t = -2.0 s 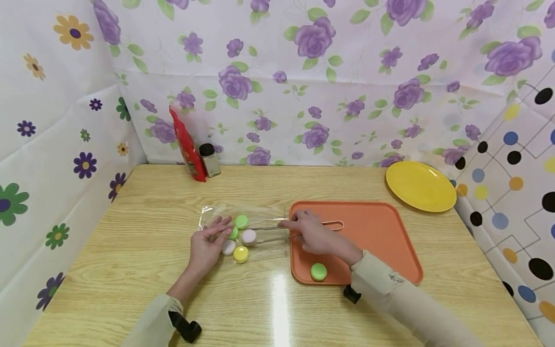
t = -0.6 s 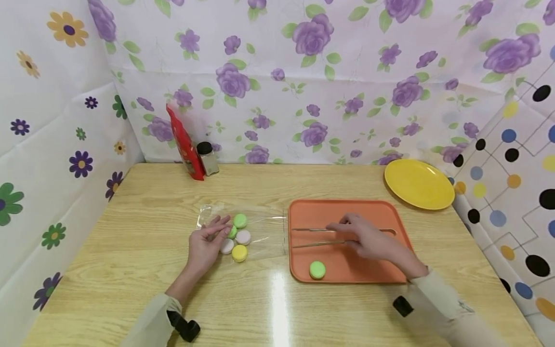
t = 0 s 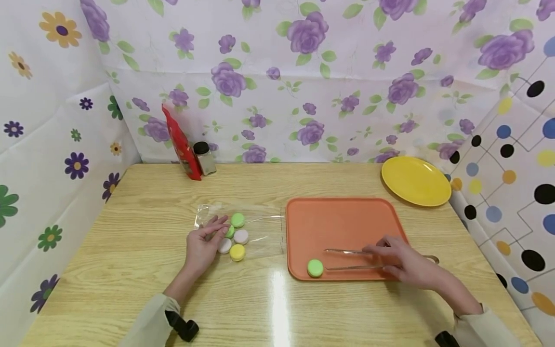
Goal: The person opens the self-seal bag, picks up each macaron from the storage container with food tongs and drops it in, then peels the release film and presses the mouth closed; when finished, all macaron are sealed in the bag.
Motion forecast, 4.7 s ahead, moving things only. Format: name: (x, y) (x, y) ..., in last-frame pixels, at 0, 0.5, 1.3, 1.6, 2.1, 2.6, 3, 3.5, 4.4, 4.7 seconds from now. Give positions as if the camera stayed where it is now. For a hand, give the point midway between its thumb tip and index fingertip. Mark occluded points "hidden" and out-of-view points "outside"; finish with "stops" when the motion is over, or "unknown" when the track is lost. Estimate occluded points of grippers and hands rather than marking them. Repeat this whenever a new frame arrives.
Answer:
metal food tongs: (375, 260) (368, 265) (358, 253) (340, 241) (306, 228) (294, 226) (293, 226) (295, 225) (363, 230) (388, 234)
green macaron: (315, 268) (315, 268) (310, 251) (294, 237) (263, 225) (251, 224) stops
right hand: (365, 255) (358, 261) (346, 250) (328, 238) (297, 225) (285, 222) (282, 223) (287, 223) (352, 225) (377, 228)

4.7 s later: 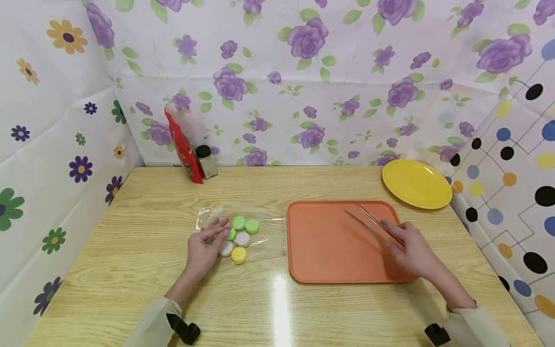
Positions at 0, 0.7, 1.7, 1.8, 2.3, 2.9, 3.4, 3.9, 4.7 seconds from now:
metal food tongs: (388, 236) (431, 257) (438, 261) (437, 261) (436, 266) (436, 271) stops
right hand: (378, 230) (415, 243) (426, 252) (425, 252) (422, 254) (325, 265) (259, 251) (257, 244) (258, 246)

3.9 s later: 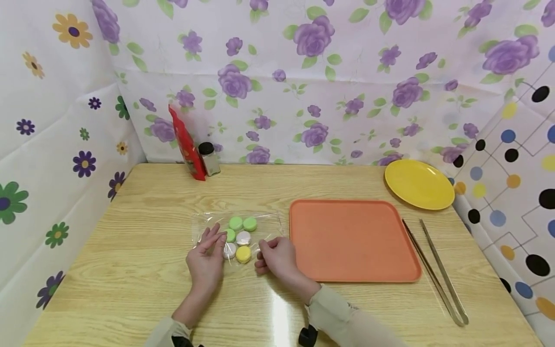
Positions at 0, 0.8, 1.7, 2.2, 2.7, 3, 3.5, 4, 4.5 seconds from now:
clear self-seal bag: (240, 237) (239, 236) (244, 235) (244, 234) (242, 235) (243, 237) (252, 232) (276, 229) (292, 260)
green macaron: (250, 224) (249, 223) (249, 222) (249, 223) (242, 224) (239, 229) (248, 235) (269, 243) (291, 284)
left hand: (224, 233) (224, 231) (245, 200) (252, 200) (235, 196) (229, 199) (216, 199) (231, 205) (243, 240)
right hand: (259, 242) (260, 244) (263, 238) (261, 238) (267, 236) (271, 237) (288, 213) (317, 200) (330, 232)

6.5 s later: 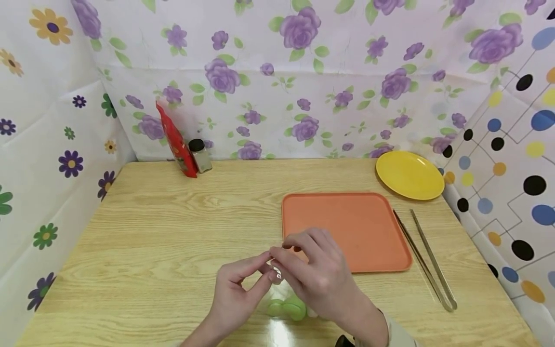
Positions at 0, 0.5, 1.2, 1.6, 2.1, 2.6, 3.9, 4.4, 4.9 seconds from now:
clear self-seal bag: (292, 289) (291, 289) (290, 290) (289, 290) (290, 291) (290, 291) (289, 288) (302, 282) (302, 282)
thin release film strip: hidden hidden hidden hidden hidden hidden (293, 252) (340, 235) (388, 225)
left hand: (274, 260) (276, 265) (277, 268) (275, 268) (275, 268) (278, 269) (273, 267) (267, 262) (262, 260)
right hand: (268, 253) (270, 256) (277, 254) (274, 259) (279, 255) (285, 256) (294, 248) (359, 209) (436, 193)

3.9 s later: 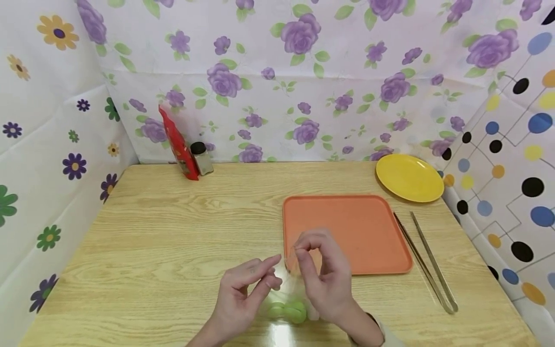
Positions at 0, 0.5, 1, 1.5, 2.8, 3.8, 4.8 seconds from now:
clear self-seal bag: (290, 288) (304, 282) (303, 282) (309, 280) (305, 278) (299, 277) (297, 273)
pale pink macaron: hidden (329, 313) (328, 313) (332, 310) (330, 310) (327, 310) (325, 299)
thin release film strip: (295, 253) (341, 235) (388, 226) (435, 263) (417, 273) (417, 273) hidden
left hand: (275, 267) (269, 263) (265, 261) (270, 262) (268, 263) (259, 254) (250, 244)
right hand: (296, 248) (360, 210) (436, 194) (441, 213) (428, 213) (327, 237) (337, 237)

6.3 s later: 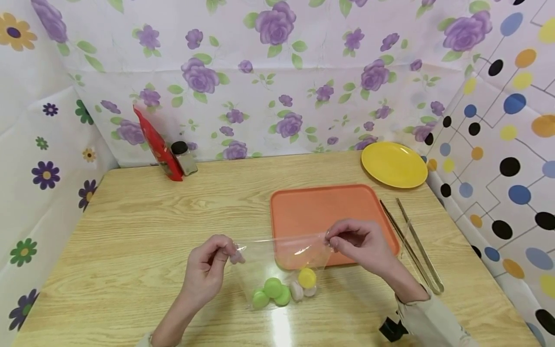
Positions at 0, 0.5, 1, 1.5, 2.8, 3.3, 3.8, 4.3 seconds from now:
left hand: (231, 248) (228, 250) (234, 250) (232, 242) (243, 264) (240, 265) (234, 257) (247, 257)
right hand: (326, 238) (324, 239) (324, 238) (324, 228) (297, 250) (323, 246) stops

